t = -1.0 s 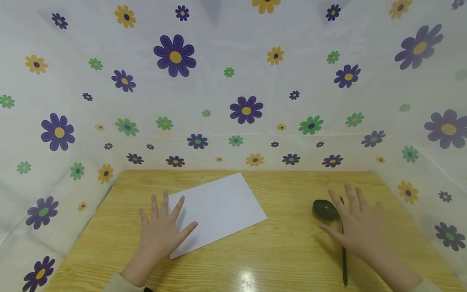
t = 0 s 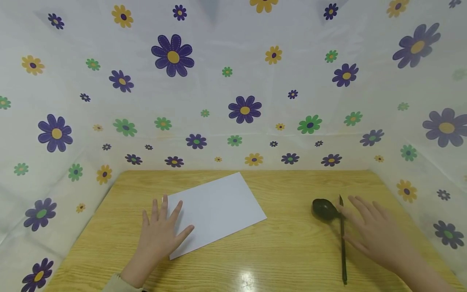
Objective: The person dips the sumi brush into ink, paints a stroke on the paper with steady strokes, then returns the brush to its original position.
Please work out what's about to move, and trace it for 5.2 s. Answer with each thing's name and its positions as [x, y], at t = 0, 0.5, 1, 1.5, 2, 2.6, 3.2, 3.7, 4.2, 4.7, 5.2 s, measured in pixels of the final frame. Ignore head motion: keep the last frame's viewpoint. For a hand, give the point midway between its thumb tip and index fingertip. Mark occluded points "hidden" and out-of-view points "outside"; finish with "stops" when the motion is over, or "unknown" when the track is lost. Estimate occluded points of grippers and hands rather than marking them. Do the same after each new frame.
white paper sheet: [212, 211] [212, 211] [212, 211] [212, 211] [212, 211] [214, 211] [216, 211] [224, 212] [231, 211] [237, 212] [241, 212]
black sumi brush: [343, 239] [343, 239] [343, 239] [343, 239] [343, 239] [344, 239] [341, 235] [342, 231] [350, 225] [355, 219] [353, 212]
left hand: [191, 212] [191, 215] [190, 218] [189, 222] [189, 225] [189, 224] [190, 224] [196, 221] [203, 220] [209, 219] [214, 219]
right hand: [337, 218] [338, 228] [337, 230] [340, 234] [340, 236] [340, 237] [341, 241] [345, 236] [354, 228] [359, 222] [357, 209]

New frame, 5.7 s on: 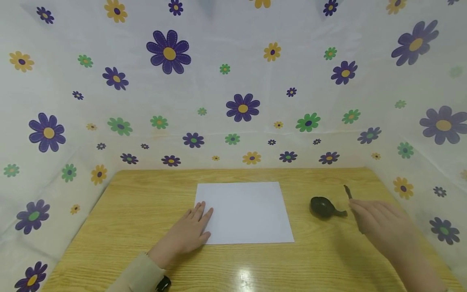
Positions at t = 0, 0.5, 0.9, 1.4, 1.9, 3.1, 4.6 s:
black sumi brush: [355, 209] [359, 209] [361, 207] [361, 201] [364, 199] [374, 202] [379, 201]
right hand: [355, 204] [350, 202] [352, 203] [352, 199] [356, 198] [369, 199] [374, 200]

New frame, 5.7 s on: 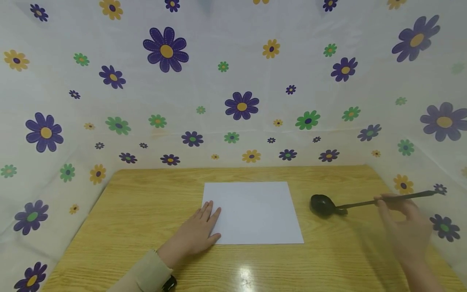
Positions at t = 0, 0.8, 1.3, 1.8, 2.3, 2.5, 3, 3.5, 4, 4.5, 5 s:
black sumi brush: [380, 200] [389, 193] [373, 185] [346, 179] [321, 179] [313, 178] [296, 175] [278, 180] [269, 183] [264, 183] [262, 186]
right hand: [376, 199] [382, 191] [366, 184] [341, 177] [317, 176] [309, 175] [295, 173] [277, 177] [269, 180] [263, 180] [261, 183]

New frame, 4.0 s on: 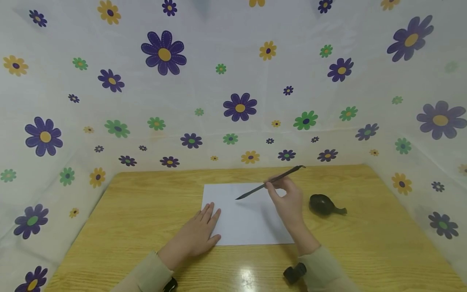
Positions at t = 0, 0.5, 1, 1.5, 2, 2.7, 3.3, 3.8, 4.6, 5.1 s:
black sumi brush: [268, 183] [263, 184] [261, 187] [262, 188] [262, 187] [265, 187] [276, 186] [288, 187] [300, 189] [302, 190]
right hand: [268, 180] [262, 181] [261, 184] [261, 185] [261, 185] [265, 184] [276, 183] [287, 183] [298, 186] [300, 188]

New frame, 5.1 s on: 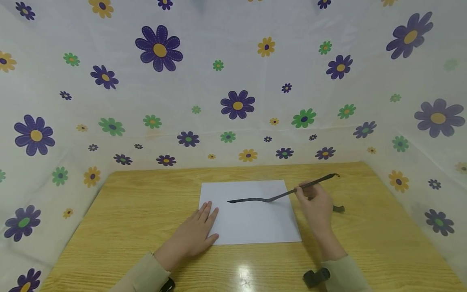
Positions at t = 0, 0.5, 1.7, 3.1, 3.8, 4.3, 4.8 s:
black sumi brush: [301, 188] [300, 188] [317, 179] [372, 189] [373, 197] [360, 206] [343, 217]
right hand: [298, 186] [297, 186] [314, 176] [362, 184] [366, 192] [354, 196] [340, 212]

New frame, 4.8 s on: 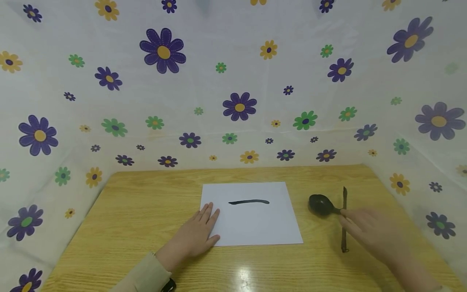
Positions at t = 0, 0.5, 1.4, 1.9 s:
black sumi brush: [344, 219] [334, 227] [332, 231] [332, 232]
right hand: [341, 214] [333, 229] [330, 230] [331, 232]

